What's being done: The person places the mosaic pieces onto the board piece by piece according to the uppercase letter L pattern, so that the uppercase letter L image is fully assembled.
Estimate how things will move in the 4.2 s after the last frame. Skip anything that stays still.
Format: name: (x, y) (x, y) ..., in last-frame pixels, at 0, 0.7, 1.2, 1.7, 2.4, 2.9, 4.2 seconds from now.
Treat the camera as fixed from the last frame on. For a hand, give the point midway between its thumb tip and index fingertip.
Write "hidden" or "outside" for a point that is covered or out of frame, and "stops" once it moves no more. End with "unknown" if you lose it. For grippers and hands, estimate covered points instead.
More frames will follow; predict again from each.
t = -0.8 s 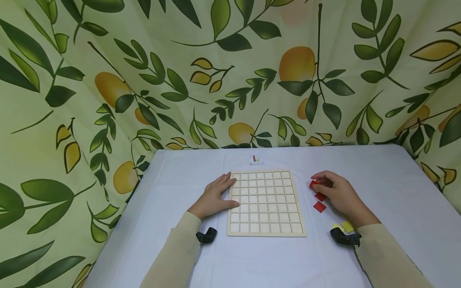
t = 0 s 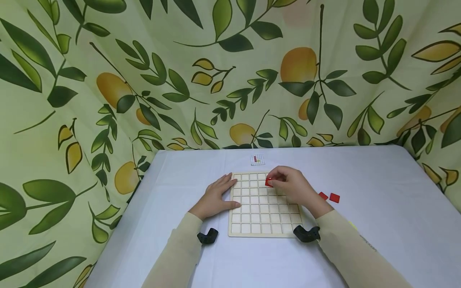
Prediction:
red square tile: (269, 182) (256, 183) stops
right hand: (272, 182) (259, 181) (255, 184) (263, 169) (300, 159) (328, 167) (334, 198)

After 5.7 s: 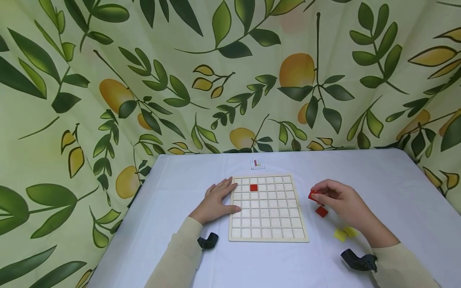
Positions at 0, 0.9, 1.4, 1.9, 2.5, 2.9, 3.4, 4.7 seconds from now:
red square tile: (314, 195) (265, 198) (255, 195) stops
right hand: (316, 196) (266, 199) (258, 195) (257, 196) (254, 189) (268, 172) (295, 170) (326, 196)

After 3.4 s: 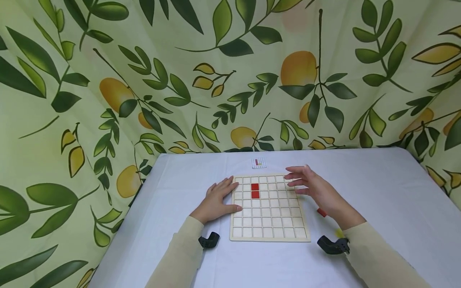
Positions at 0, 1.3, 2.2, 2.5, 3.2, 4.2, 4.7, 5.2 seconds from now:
red square tile: (324, 200) (324, 200) (325, 199) (323, 196) (307, 200) (261, 206) (256, 202) (255, 203)
right hand: (297, 170) (328, 195) (329, 201) (327, 198) (310, 201) (264, 207) (259, 202) (257, 204)

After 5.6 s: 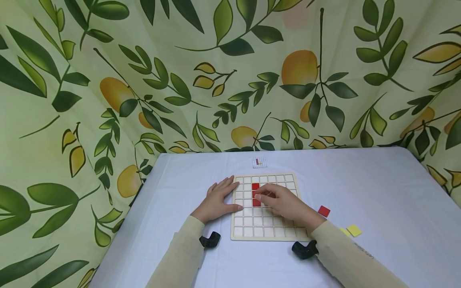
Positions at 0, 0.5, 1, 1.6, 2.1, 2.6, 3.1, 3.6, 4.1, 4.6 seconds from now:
red square tile: (324, 211) (324, 211) (324, 211) (324, 211) (324, 211) (319, 210) (318, 208) (313, 206) (303, 207) (282, 212)
right hand: (258, 198) (277, 179) (305, 177) (329, 181) (324, 203) (324, 213) (323, 210) (316, 208) (306, 209) (284, 213)

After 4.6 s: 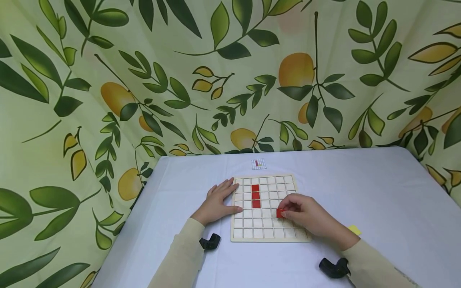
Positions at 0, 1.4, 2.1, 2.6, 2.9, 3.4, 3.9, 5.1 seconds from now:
red square tile: (281, 213) (255, 214) stops
yellow square tile: (343, 235) (343, 235) (343, 235) (343, 235) (343, 235) (343, 235) (340, 231) (326, 215)
right hand: (283, 214) (257, 215) (277, 199) (308, 194) (324, 196) (336, 214) (343, 235) (325, 213)

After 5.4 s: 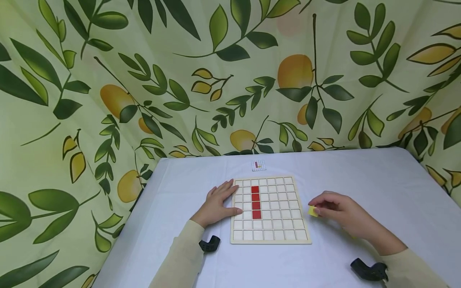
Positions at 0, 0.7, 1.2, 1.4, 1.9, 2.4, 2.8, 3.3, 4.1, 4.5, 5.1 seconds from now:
yellow square tile: (314, 211) (277, 214) (267, 214) stops
right hand: (316, 210) (281, 214) (270, 215) (270, 215) (268, 217) (268, 218) (264, 215) (283, 188) (338, 192) (353, 209) (355, 234)

